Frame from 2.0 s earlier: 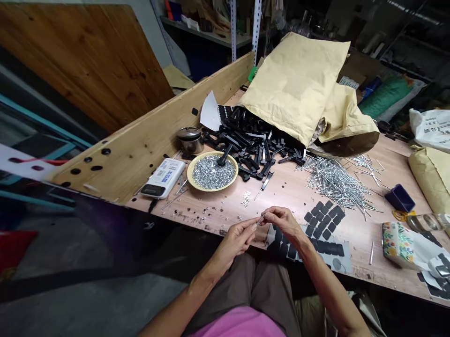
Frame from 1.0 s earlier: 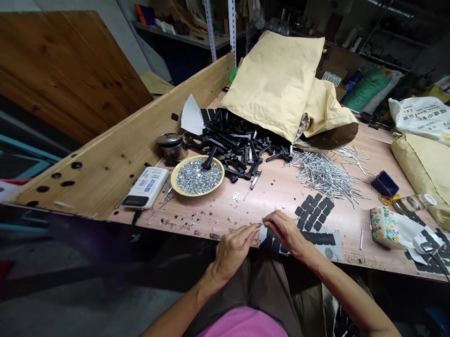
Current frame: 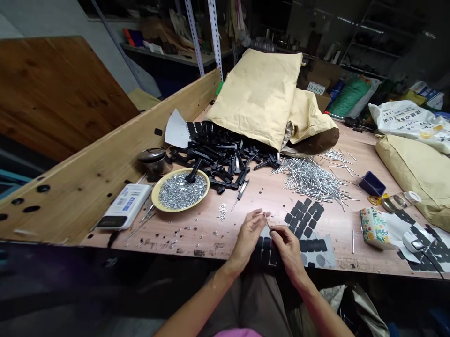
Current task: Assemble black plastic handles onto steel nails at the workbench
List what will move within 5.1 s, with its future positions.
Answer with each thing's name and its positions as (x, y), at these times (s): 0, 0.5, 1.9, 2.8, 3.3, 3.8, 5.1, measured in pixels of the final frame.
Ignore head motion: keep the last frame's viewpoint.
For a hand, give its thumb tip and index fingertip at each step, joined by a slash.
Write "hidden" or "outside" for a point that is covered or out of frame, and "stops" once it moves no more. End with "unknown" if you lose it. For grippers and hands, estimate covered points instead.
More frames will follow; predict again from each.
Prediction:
black plastic handle with nail: (271, 236) (315, 221) (334, 230) (362, 301) hidden hidden hidden
black plastic handle with nail: (243, 189) (243, 189) (269, 239) (234, 250) (235, 255) (250, 263) (195, 250)
left hand: (263, 215)/(267, 213) (243, 195)/(239, 194) (285, 225)/(278, 231) (249, 231)/(247, 232) (248, 237)/(247, 240) (267, 244)/(262, 244) (202, 231)/(211, 228)
right hand: (273, 232)/(269, 230) (314, 217)/(309, 216) (309, 220)/(306, 227) (364, 302)/(362, 303) (335, 255)/(330, 253) (324, 225)/(320, 229) (230, 202)/(228, 207)

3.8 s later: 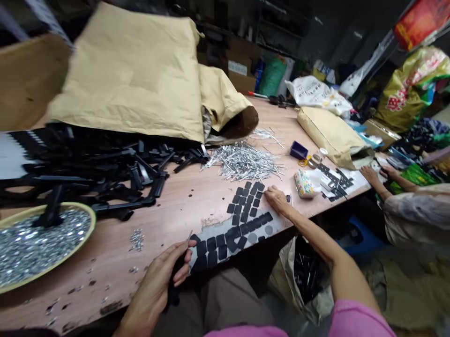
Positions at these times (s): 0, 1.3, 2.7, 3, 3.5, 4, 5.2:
black plastic handle with nail: (176, 271) (71, 310) (130, 266) (132, 271) (145, 257) (140, 272) (186, 244)
left hand: (191, 243)/(193, 243) (76, 278)/(106, 264) (145, 256)/(167, 242) (154, 257)/(172, 242) (159, 249)/(182, 235) (171, 250)/(188, 234) (198, 239)/(211, 232)
right hand: (266, 195)/(264, 199) (144, 217)/(145, 224) (151, 245)/(157, 245) (158, 245)/(165, 244) (167, 235)/(169, 238) (182, 236)/(182, 238) (205, 230)/(203, 230)

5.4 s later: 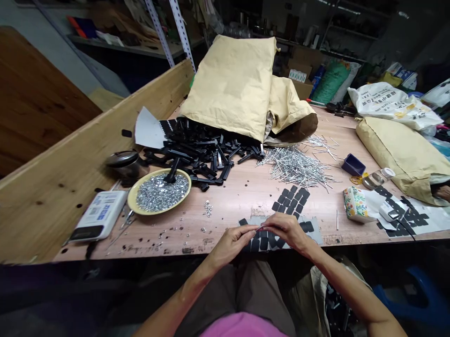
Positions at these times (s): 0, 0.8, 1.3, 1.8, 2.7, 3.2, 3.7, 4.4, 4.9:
black plastic handle with nail: (247, 232) (251, 232) (252, 230) (234, 235) (257, 227) (241, 234) (240, 233) (265, 233) (315, 210)
left hand: (255, 231)/(263, 229) (258, 232)/(267, 229) (259, 230)/(268, 228) (258, 229)/(265, 224) (266, 225)/(272, 225) (260, 230)/(270, 224) (257, 228)/(268, 221) (270, 215)/(271, 213) (274, 211)/(271, 206)
right hand: (264, 230)/(259, 229) (269, 227)/(264, 228) (272, 226)/(266, 226) (271, 224)/(264, 224) (272, 222)/(268, 223) (273, 225)/(271, 226) (270, 220)/(270, 227) (273, 218)/(269, 220) (299, 198)/(296, 199)

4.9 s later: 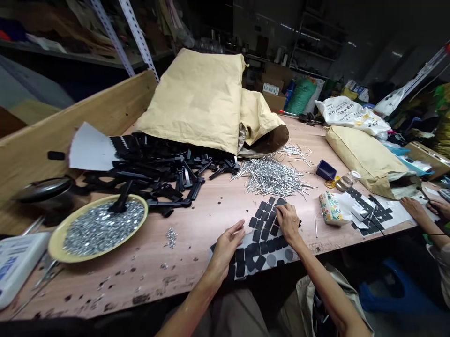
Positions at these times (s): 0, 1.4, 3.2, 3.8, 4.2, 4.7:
bunch of black plastic handles: hidden hidden hidden (198, 191) (198, 187) (213, 180)
left hand: (248, 229)/(245, 222) (245, 224)/(243, 222) (195, 209)/(201, 202) (184, 195)/(188, 189) (201, 201)/(203, 194) (200, 185)/(204, 183)
right hand: (276, 208)/(273, 210) (267, 224)/(270, 230) unknown

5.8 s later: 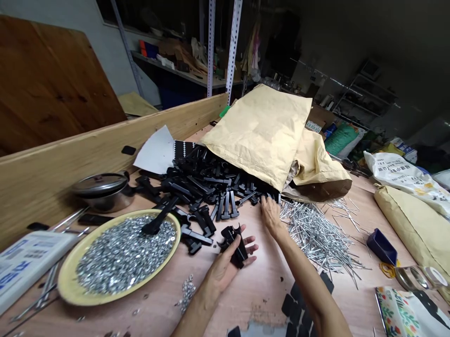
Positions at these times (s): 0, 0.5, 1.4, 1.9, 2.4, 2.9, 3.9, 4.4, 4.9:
bunch of black plastic handles: (234, 244) (236, 243) (242, 248) (248, 257) (249, 284) (244, 304) (245, 300) (245, 294) (252, 296)
steel nail: hidden hidden hidden hidden hidden hidden hidden (282, 248) (283, 257)
left hand: (242, 235)/(244, 227) (247, 238)/(246, 236) (255, 252)/(252, 250) (265, 268)/(259, 263) (268, 303)/(262, 293) (265, 324)/(260, 305) (264, 325)/(257, 305) (264, 321)/(259, 307) (261, 319)/(257, 306)
right hand: (267, 203)/(261, 199) (256, 226)/(255, 228) (260, 254)/(255, 251) (292, 236)/(289, 236) (292, 262)/(282, 258) (276, 309)/(268, 265) (272, 292)/(275, 271) (288, 257)/(283, 261) (289, 252)/(287, 240)

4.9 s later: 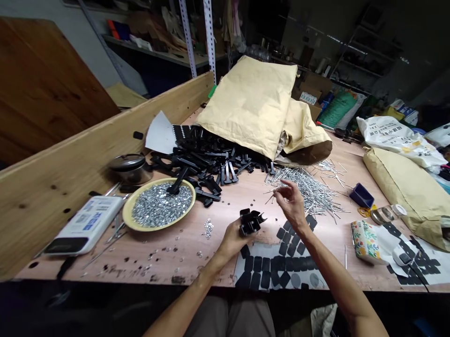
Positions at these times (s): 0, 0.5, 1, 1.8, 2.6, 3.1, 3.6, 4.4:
bunch of black plastic handles: (250, 222) (259, 224) (256, 221) (253, 213) (244, 207) (235, 203) (242, 207) (255, 199)
steel nail: (271, 198) (261, 211) hidden hidden hidden hidden hidden hidden
steel nail: hidden hidden (270, 194) (265, 210) hidden hidden hidden hidden
steel nail: hidden hidden hidden hidden (267, 198) (254, 211) (260, 203) hidden
left hand: (257, 232)/(254, 227) (254, 234)/(260, 222) (258, 232)/(261, 222) (262, 226)/(262, 217) (252, 217)/(250, 213) (245, 212)/(240, 213) (246, 221)/(246, 212) (267, 204)/(261, 197)
right hand: (275, 194)/(273, 186) (264, 210)/(262, 205) (274, 200)/(271, 205) (267, 203)/(269, 202) (276, 188)/(275, 189) (261, 216)/(260, 219) (277, 199)/(270, 199) (256, 211)/(252, 197)

